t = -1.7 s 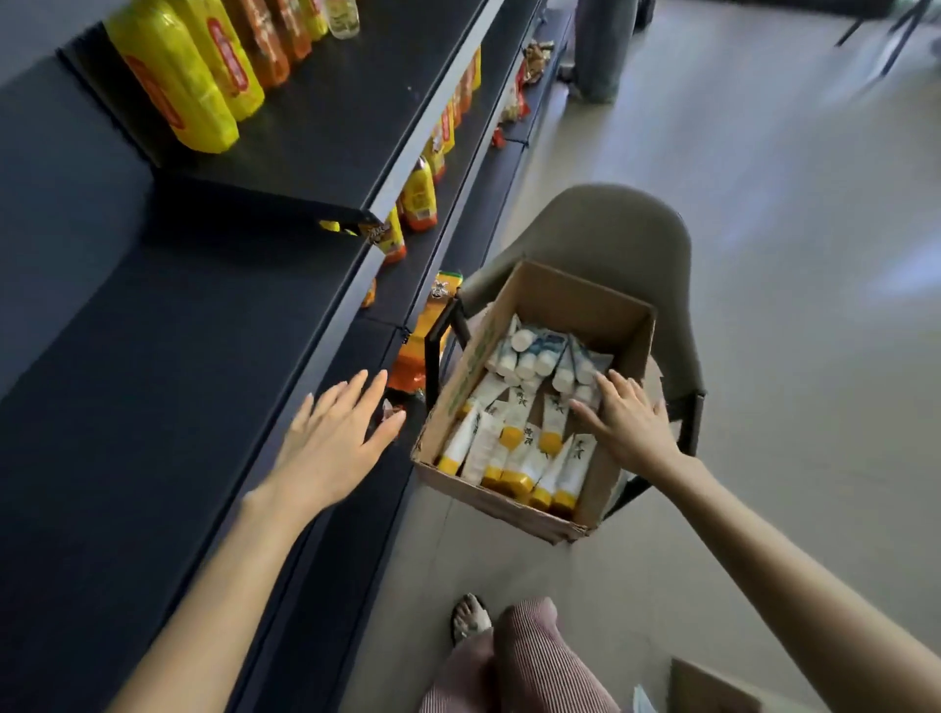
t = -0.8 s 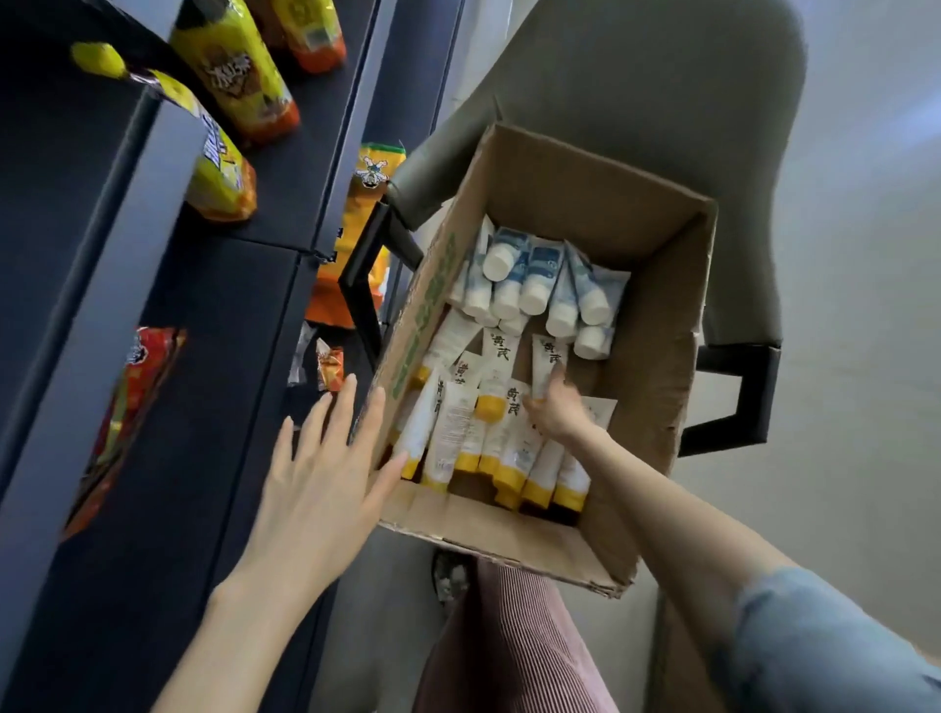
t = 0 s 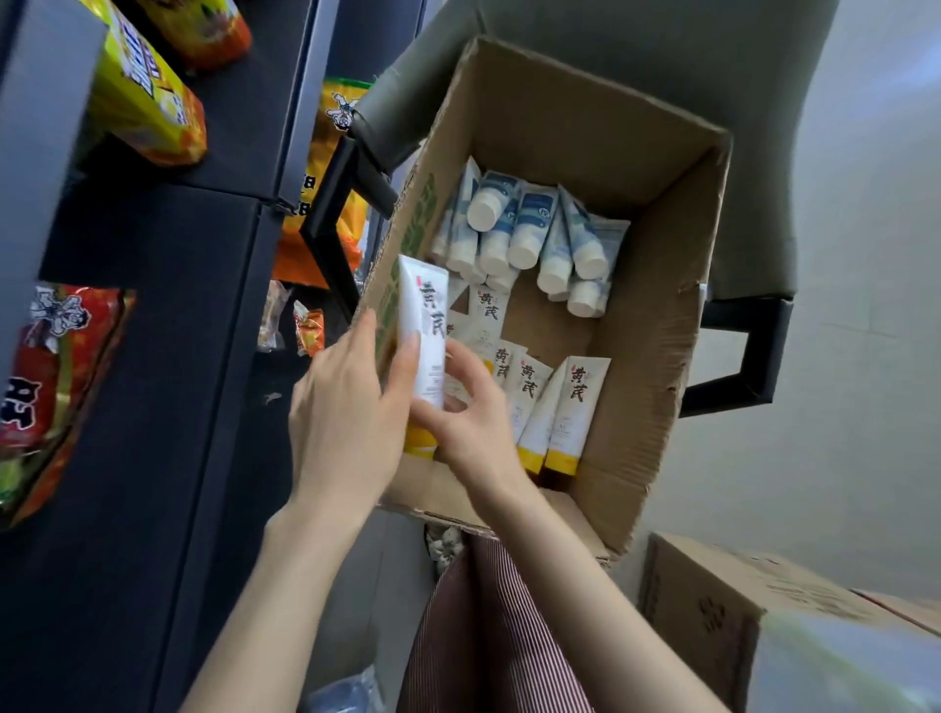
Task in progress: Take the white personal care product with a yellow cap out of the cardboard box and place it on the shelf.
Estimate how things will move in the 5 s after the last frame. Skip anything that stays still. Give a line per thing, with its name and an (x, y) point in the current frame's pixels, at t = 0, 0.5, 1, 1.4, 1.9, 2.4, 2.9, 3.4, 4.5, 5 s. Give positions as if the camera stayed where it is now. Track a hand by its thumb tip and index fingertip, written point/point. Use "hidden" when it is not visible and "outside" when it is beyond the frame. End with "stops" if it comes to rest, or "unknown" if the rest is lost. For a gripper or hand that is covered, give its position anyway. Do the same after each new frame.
white tube with yellow cap: (422, 350) (381, 372) (312, 373) (333, 347) (317, 346) (219, 414) outside hidden hidden hidden
white tube with yellow cap: (487, 319) (487, 319) (487, 319) (484, 329) (479, 341) (485, 342) (269, 394) hidden hidden hidden
left hand: (410, 335)/(384, 307) (396, 371)/(381, 351) (326, 364)/(320, 350) (343, 337)/(338, 327) (323, 326)/(324, 324) (222, 390)/(232, 386) outside unknown
right hand: (397, 399)/(427, 341) (361, 423)/(395, 359) (479, 359)/(507, 345) (473, 335)/(495, 316) (462, 353)/(483, 320) (467, 347)/(480, 339) (220, 442)/(267, 355) unknown

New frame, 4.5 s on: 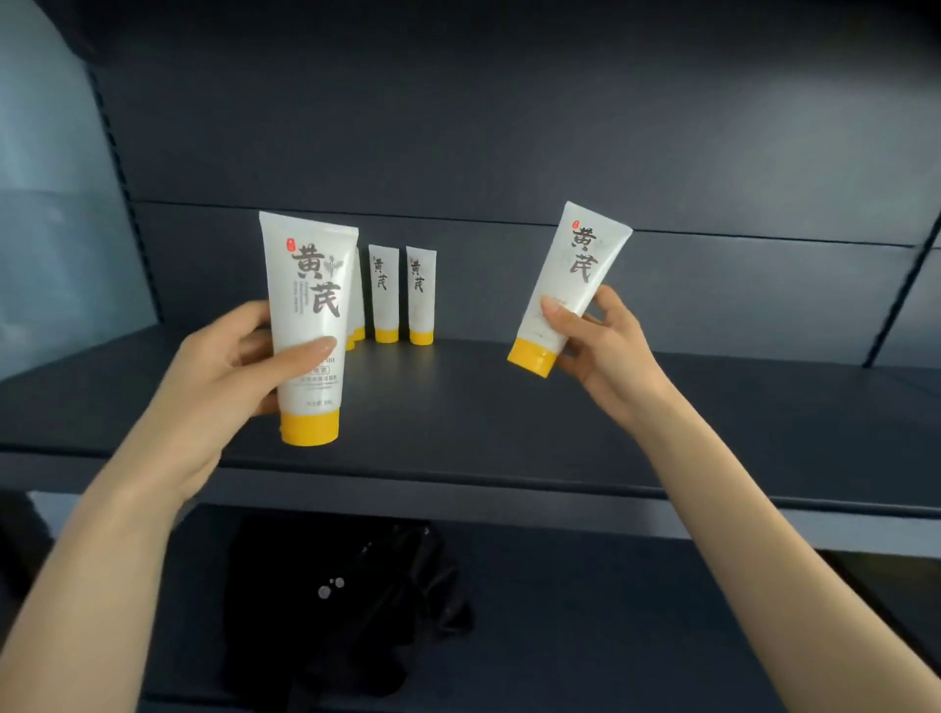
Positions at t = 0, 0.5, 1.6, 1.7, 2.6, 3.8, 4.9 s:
white tube with yellow cap: (310, 328) (194, 293) (214, 299) (224, 300) (306, 288) (418, 273) (427, 305)
white tube with yellow cap: (569, 290) (413, 265) (379, 297) stops
left hand: (326, 346)/(323, 303) (172, 299)/(175, 267) (194, 302)/(201, 274) (208, 303)/(205, 273) (295, 294)/(285, 265) (227, 346)/(230, 305) (180, 350)/(188, 310)
right hand: (541, 303)/(549, 284) (385, 290)/(410, 262) (364, 315)/(393, 298) (363, 316)/(393, 299) (279, 335)/(278, 270) (380, 285)/(413, 261) (396, 316)/(434, 306)

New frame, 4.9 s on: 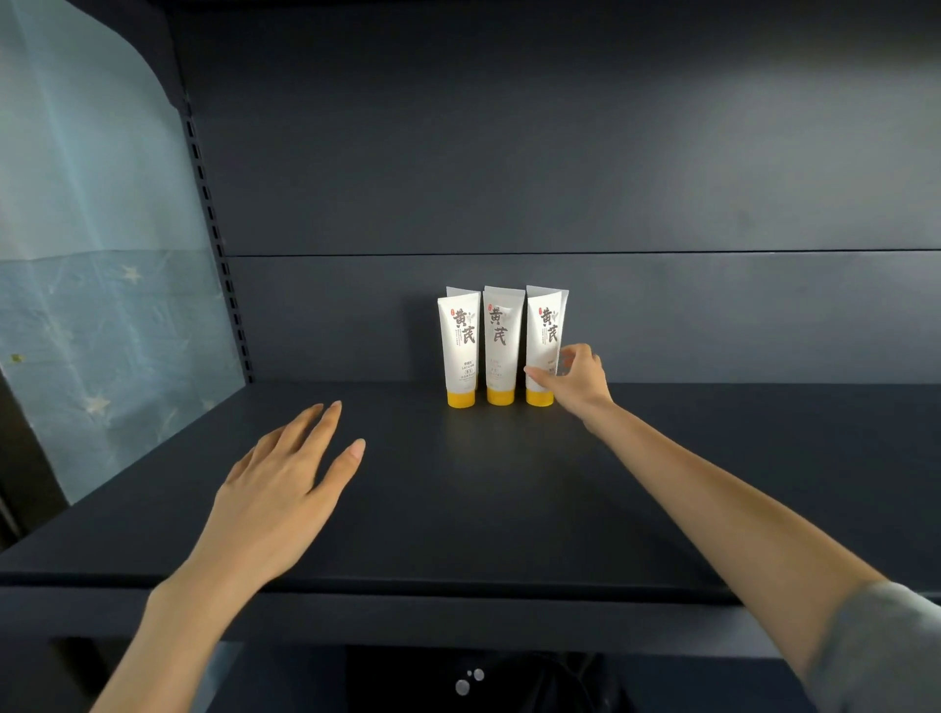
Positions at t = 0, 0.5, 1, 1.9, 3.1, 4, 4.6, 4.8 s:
left hand: (357, 446)/(337, 387) (417, 452)/(396, 392) (523, 522)/(485, 439) outside outside outside outside outside
right hand: (528, 366)/(562, 350) (651, 421)/(679, 378) outside outside outside outside outside outside

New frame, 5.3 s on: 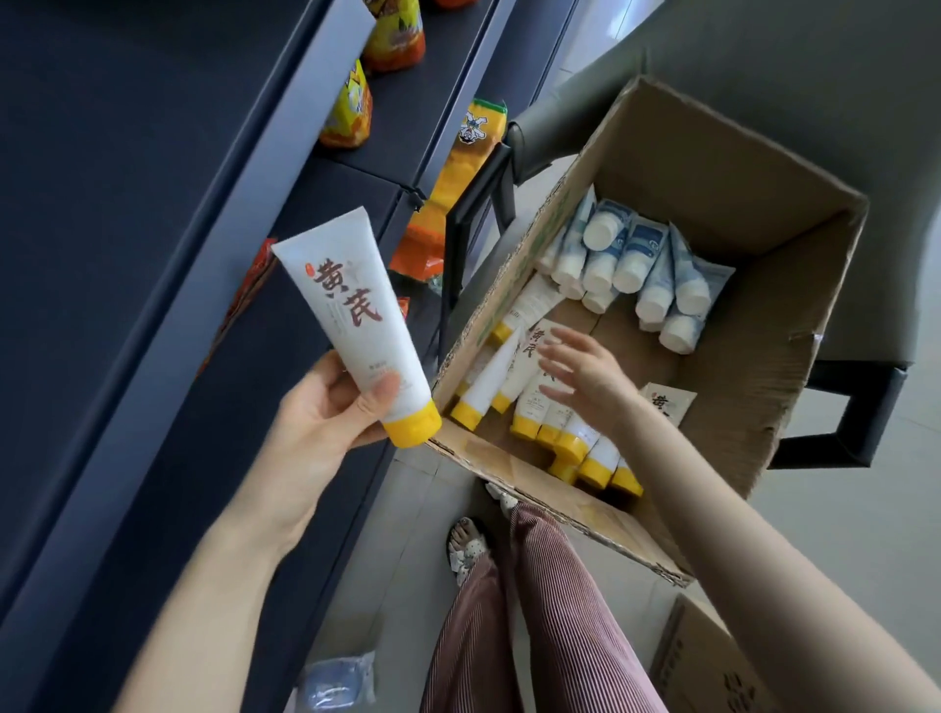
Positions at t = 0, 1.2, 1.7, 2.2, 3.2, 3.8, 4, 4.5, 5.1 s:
white tube with yellow cap and red lettering: (360, 328) (223, 440) hidden hidden hidden hidden hidden hidden hidden
white tube with yellow cap: (535, 404) (510, 433) (526, 353) hidden hidden hidden hidden hidden hidden
left hand: (404, 377)/(400, 343) (330, 441)/(326, 397) outside unknown
right hand: (535, 351)/(544, 331) (469, 381)/(480, 380) (502, 326)/(525, 302) unknown

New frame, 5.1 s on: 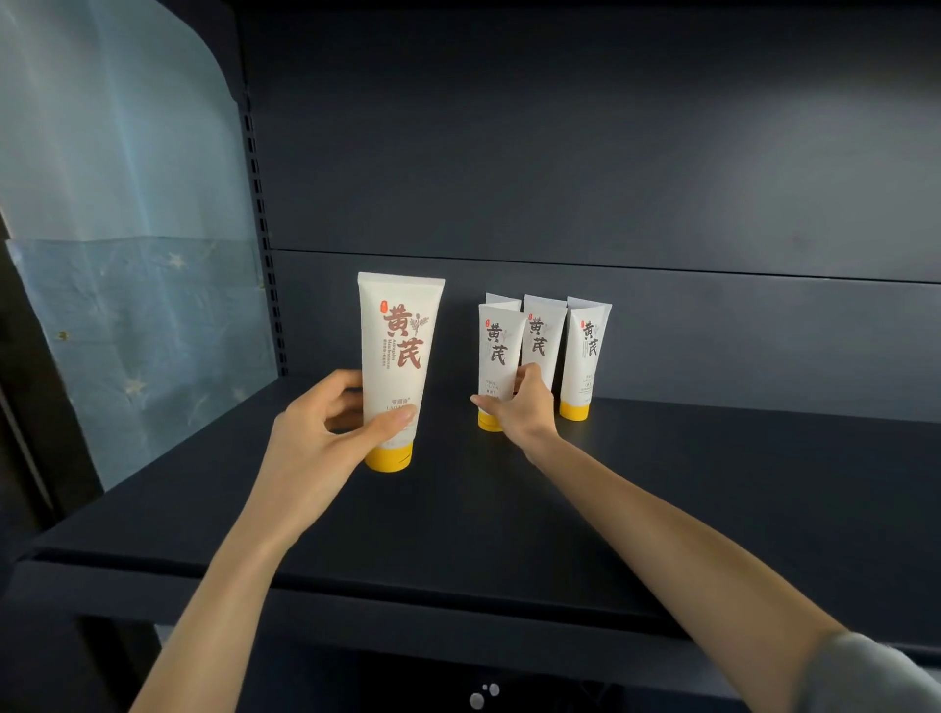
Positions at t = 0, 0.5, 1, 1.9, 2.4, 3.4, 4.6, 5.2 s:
white tube with yellow cap and red lettering: (396, 370) (397, 360) (495, 377) (494, 384) (541, 380) (540, 376) (658, 446) hidden
left hand: (411, 418)/(394, 378) (422, 400)/(409, 368) (510, 420)/(495, 375) (494, 391)/(487, 367) (416, 451)/(392, 397) (376, 474)/(363, 408) outside/(790, 571) outside
right hand: (475, 394)/(510, 375) (503, 397)/(527, 363) (482, 436)/(496, 361) (460, 418)/(476, 380) (506, 398)/(548, 368) (528, 409)/(566, 383) outside unknown

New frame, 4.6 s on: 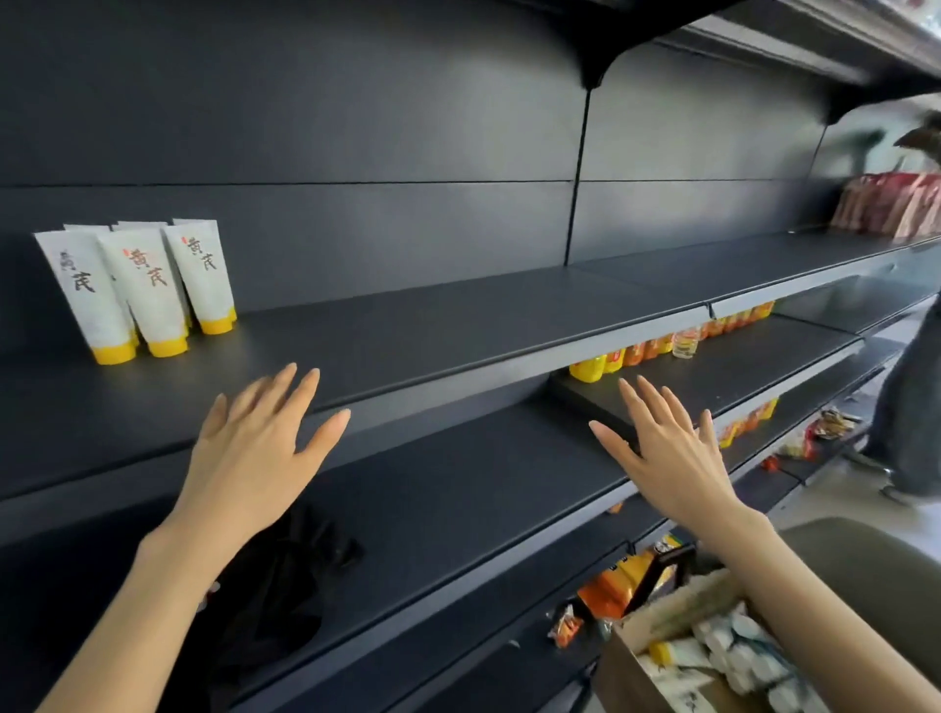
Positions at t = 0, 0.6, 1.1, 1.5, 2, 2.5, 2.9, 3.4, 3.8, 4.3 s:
white tube with yellow cap: hidden outside outside outside outside outside (708, 648) (707, 596) (681, 578) (678, 582)
white tube with yellow cap: hidden hidden hidden hidden hidden hidden (755, 595) (755, 595) (755, 595) (770, 668)
left hand: (340, 413)/(312, 361) (601, 486)/(573, 440) (636, 511)/(626, 481) (668, 557)/(658, 533) (690, 594)/(680, 572) (679, 601)/(668, 579) (688, 594)/(685, 585) (711, 607)/(711, 589) (686, 585)/(688, 576) (683, 585)/(684, 578)
right hand: (598, 426)/(622, 373) (781, 547)/(807, 512) (797, 617)/(838, 617) (767, 673)/(806, 696) outside outside (689, 643)/(696, 653) (686, 607)/(709, 604) (720, 657)/(744, 666) outside

